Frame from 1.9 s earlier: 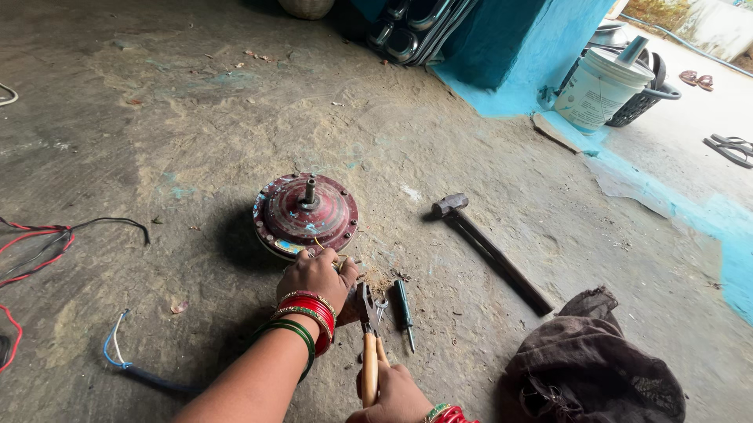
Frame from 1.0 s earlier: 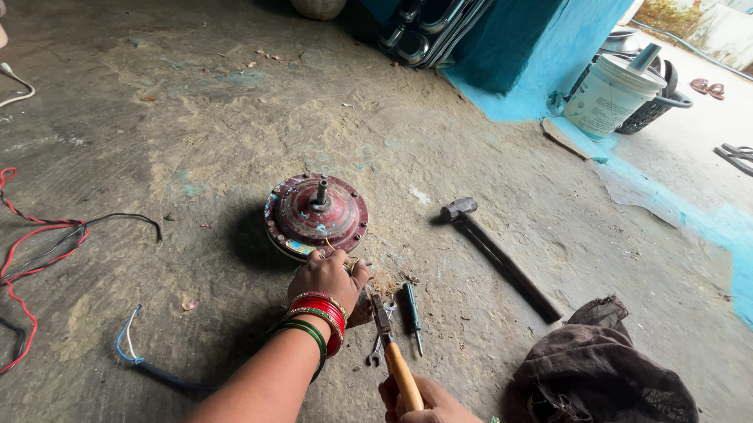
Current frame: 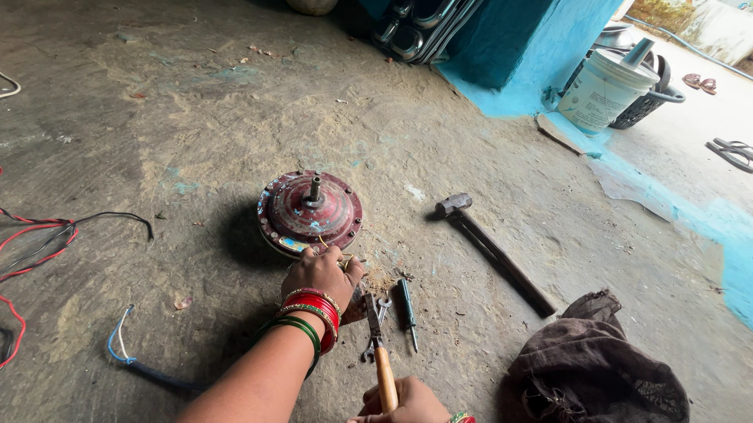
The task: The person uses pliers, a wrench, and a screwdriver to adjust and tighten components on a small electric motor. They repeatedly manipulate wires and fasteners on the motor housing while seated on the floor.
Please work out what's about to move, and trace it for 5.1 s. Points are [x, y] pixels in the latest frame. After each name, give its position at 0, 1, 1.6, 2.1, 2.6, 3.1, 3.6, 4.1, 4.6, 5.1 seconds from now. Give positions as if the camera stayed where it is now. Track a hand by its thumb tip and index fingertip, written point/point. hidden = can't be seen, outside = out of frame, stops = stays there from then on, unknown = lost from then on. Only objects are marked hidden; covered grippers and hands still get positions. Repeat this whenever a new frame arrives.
pliers with tan handles: [380, 350] [391, 338] [410, 331] [467, 329] [407, 349] [411, 339] [403, 338] [418, 322] [417, 325] [412, 326]
right hand: [368, 420]/[370, 407] [408, 387]/[409, 384] [436, 361]/[426, 339] [486, 385]/[473, 372] [442, 394]/[416, 378] [427, 387]/[415, 374] [417, 405]/[411, 384] [430, 365]/[425, 352] [428, 387]/[431, 353] [429, 393]/[427, 354]

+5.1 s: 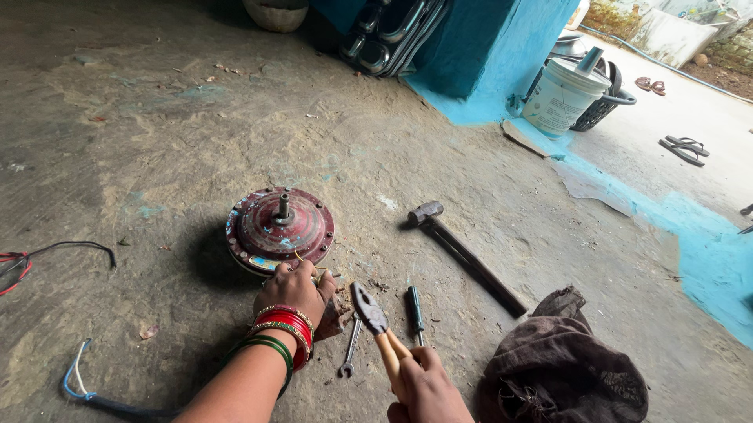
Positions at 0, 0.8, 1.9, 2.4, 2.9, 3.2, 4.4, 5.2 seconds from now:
pliers with tan handles: [385, 337] [415, 325] [371, 333] [362, 327] [368, 327] [376, 323] [389, 349] [373, 323]
small rusty motor with yellow wires: [332, 316] [329, 315] [317, 314] [316, 314] [310, 312] [309, 314] [316, 320] [324, 312]
left hand: [330, 274]/[309, 274] [337, 269]/[306, 279] [318, 351]/[308, 275] [319, 356]/[305, 277] [306, 353]/[299, 274] [301, 355]/[300, 279] [306, 361]/[306, 284] [315, 345]/[312, 278]
right hand: [403, 404]/[401, 365] [415, 373]/[413, 367] [389, 389]/[386, 375] [381, 395]/[378, 381] [388, 384]/[391, 375] [411, 372]/[402, 360] [412, 405]/[403, 399] [407, 397]/[386, 376]

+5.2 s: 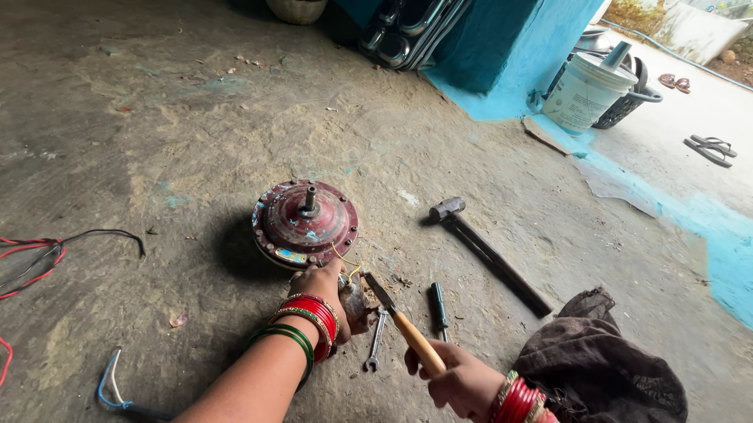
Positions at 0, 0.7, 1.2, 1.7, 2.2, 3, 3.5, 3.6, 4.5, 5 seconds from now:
pliers with tan handles: [400, 320] [392, 316] [391, 319] [406, 303] [444, 318] [432, 328] stops
small silver wrench: [376, 338] [376, 338] [376, 338] [376, 338] [376, 338] [382, 329] [391, 346] [397, 344] [391, 311] [379, 312]
left hand: [344, 339]/[340, 273] [346, 339]/[338, 273] [342, 340]/[339, 271] [329, 343]/[339, 274] [336, 345]/[346, 279] stops
right hand: [436, 394]/[415, 373] [408, 384]/[396, 366] [409, 387]/[413, 380] [448, 330]/[421, 312] [466, 365]/[458, 362] [371, 361]/[383, 352] [393, 365]/[412, 362] [399, 357]/[415, 355] [395, 312]/[384, 329] [388, 312]/[378, 329]

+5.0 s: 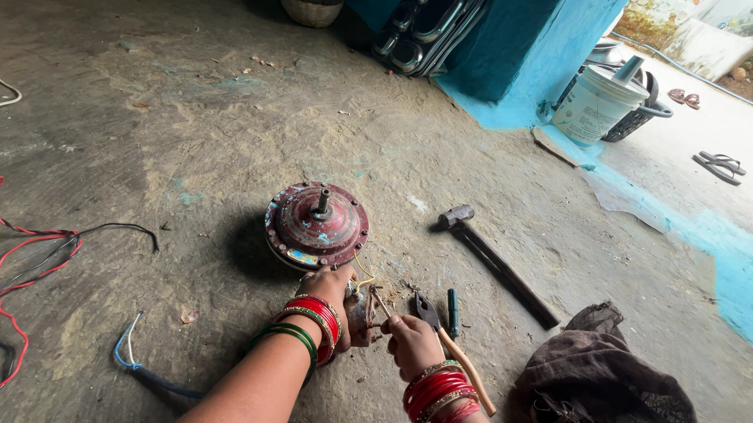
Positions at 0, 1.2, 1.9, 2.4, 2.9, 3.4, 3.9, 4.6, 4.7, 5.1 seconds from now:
small silver wrench: [387, 314] [382, 308] [391, 298] [405, 289] [399, 331] [403, 349] [411, 353] [441, 320] stops
right hand: [394, 314]/[384, 331] [386, 308]/[382, 338] [394, 308]/[398, 314] [416, 296]/[421, 292] [410, 347]/[403, 336] [411, 348]/[408, 354] [417, 362]/[418, 370] [442, 324]/[432, 333] [438, 324]/[427, 328] [439, 328]/[432, 326]

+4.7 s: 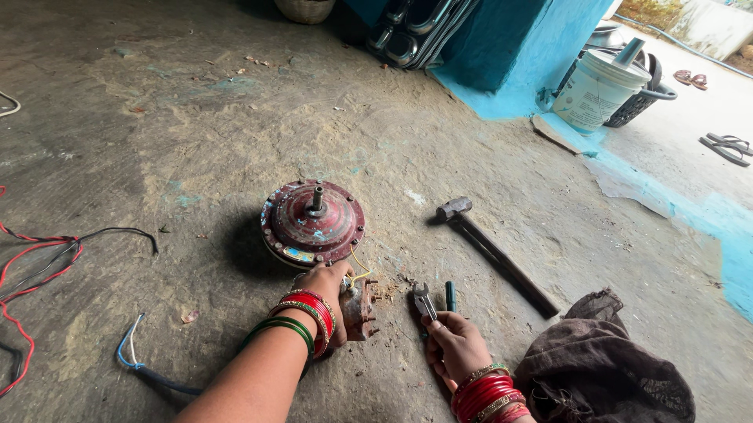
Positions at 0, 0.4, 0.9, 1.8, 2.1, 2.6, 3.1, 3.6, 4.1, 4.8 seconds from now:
small silver wrench: [432, 314] [432, 314] [399, 326] [386, 322] [388, 325] [381, 321] [378, 321] [382, 318] [388, 305] [429, 313]
right hand: [434, 317]/[423, 322] [435, 321]/[428, 320] [404, 331]/[396, 346] [389, 327]/[388, 344] [390, 328]/[388, 346] [385, 324]/[383, 340] [377, 323]/[372, 342] [381, 325]/[383, 340] [392, 311]/[393, 314] [429, 326]/[433, 331]

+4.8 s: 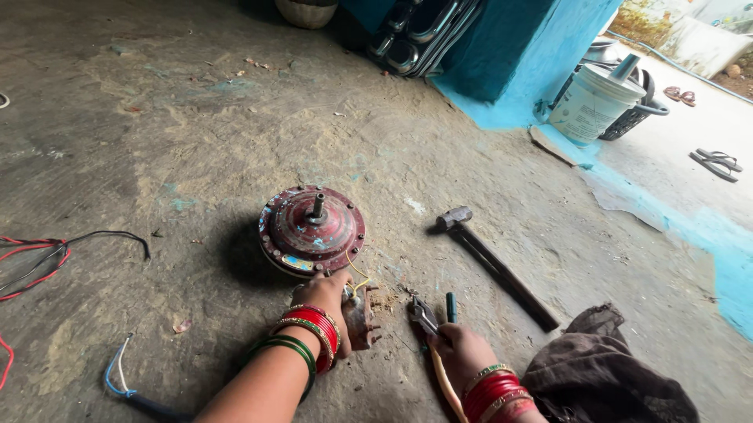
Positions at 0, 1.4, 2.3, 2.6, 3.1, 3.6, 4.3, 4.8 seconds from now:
small silver wrench: [433, 325] [425, 300] [400, 312] [405, 302] [393, 312] [392, 320] [383, 319] [382, 314]
right hand: [433, 339]/[436, 344] [417, 325]/[412, 315] [406, 329]/[402, 305] [404, 326]/[407, 321] [396, 329]/[401, 328] [398, 333]/[403, 342] [390, 323]/[381, 339] [387, 314]/[380, 338]

